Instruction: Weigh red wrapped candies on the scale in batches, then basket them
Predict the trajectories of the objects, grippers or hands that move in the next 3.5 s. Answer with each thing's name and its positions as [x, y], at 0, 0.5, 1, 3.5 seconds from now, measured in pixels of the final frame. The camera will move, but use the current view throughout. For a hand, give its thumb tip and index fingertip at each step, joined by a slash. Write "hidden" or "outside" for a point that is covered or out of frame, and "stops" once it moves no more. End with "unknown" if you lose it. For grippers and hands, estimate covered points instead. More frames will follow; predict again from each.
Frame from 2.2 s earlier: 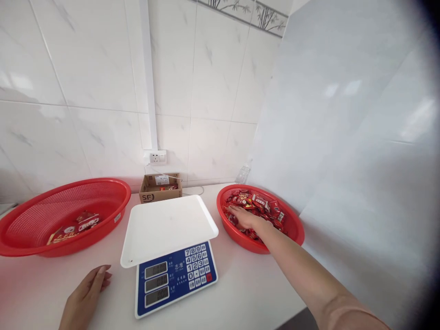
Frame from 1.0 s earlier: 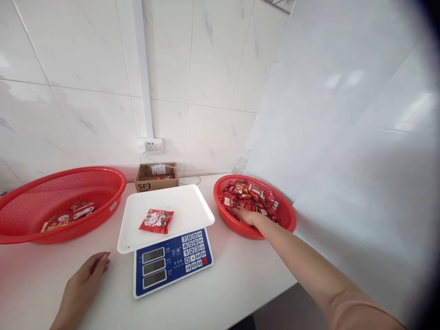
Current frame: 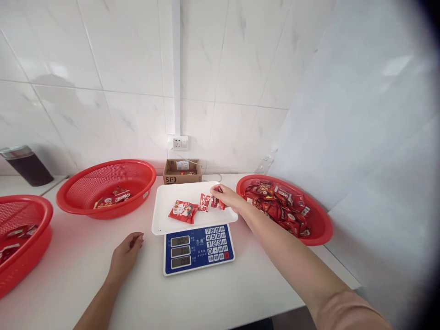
small dark red candy: [216, 202] [213, 211] [213, 211] hidden
small bright red candy: [217, 190] [216, 192] [209, 188] [210, 202]
right hand: [209, 192]/[212, 192] [209, 196]/[211, 193] [204, 187]/[203, 188] [202, 222]/[199, 205]

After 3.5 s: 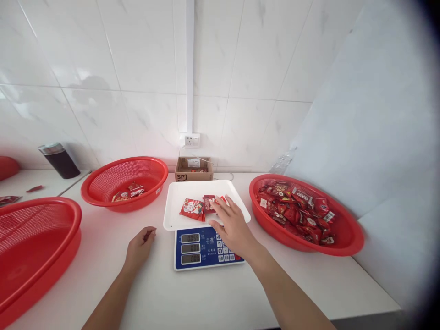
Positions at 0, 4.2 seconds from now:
left hand: [155, 231]/[156, 230] [186, 214]/[192, 216]
right hand: [212, 220]/[209, 203] [280, 231]/[277, 220]

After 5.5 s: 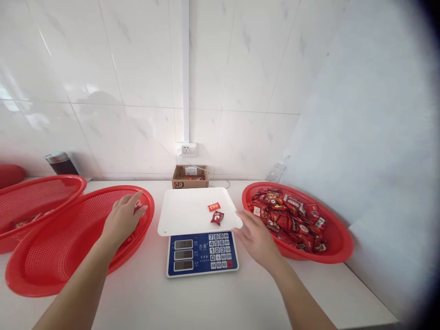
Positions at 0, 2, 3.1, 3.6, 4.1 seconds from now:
right hand: [236, 228]/[236, 213] [269, 234]/[267, 230] [214, 214]/[213, 199] [268, 220]/[268, 205] [264, 219]/[263, 206]

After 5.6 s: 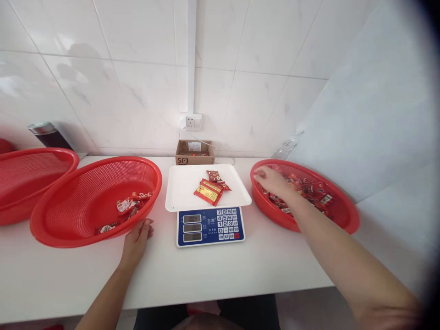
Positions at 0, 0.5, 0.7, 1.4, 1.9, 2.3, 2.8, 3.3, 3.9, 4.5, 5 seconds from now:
red and gold snack packet: [208, 192] [208, 192] [208, 192] [208, 192] [208, 192] [208, 192] [208, 192] [208, 192] [208, 192] [207, 192] [219, 194]
small dark red candy: hidden hidden hidden [239, 179] [222, 181] [222, 181] [222, 181] [222, 181] [222, 181] [222, 183] [224, 180]
left hand: [149, 221]/[152, 223] [151, 221]/[153, 224] [151, 221]/[153, 224] [150, 222]/[152, 224] [150, 222]/[153, 224] [153, 222]/[153, 224] [149, 230]/[149, 225] [152, 226]/[153, 228] [152, 228]/[155, 229] stops

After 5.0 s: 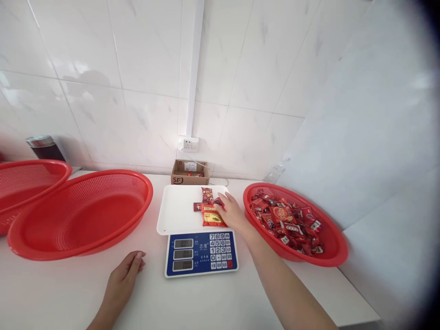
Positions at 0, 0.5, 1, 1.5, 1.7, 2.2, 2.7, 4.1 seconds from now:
red and gold snack packet: [213, 216] [205, 215] [205, 215] [205, 215] [205, 215] [207, 215] hidden [96, 216]
left hand: [142, 254]/[144, 257] [142, 254]/[145, 258] [142, 254]/[146, 257] [142, 253]/[144, 253] [177, 236]/[177, 232] [211, 220]/[206, 204] [155, 184]/[148, 177] [202, 206]/[201, 204]
right hand: [216, 204]/[217, 195] [199, 200]/[200, 192] [268, 236]/[266, 228] [270, 236]/[267, 228] stops

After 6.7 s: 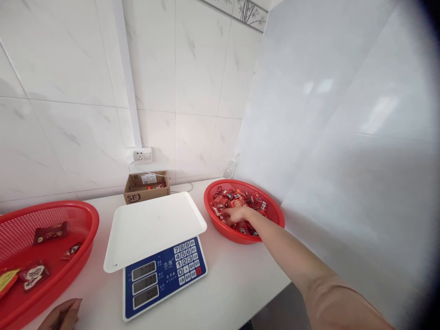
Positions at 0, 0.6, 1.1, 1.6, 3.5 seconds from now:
bunch of small red candies: [224, 215] [227, 208] [195, 199] [164, 219] [160, 222]
right hand: [229, 224]/[222, 214] [229, 219]/[224, 214] [193, 204]/[193, 197] [155, 221]/[161, 209] [253, 239]/[245, 217]

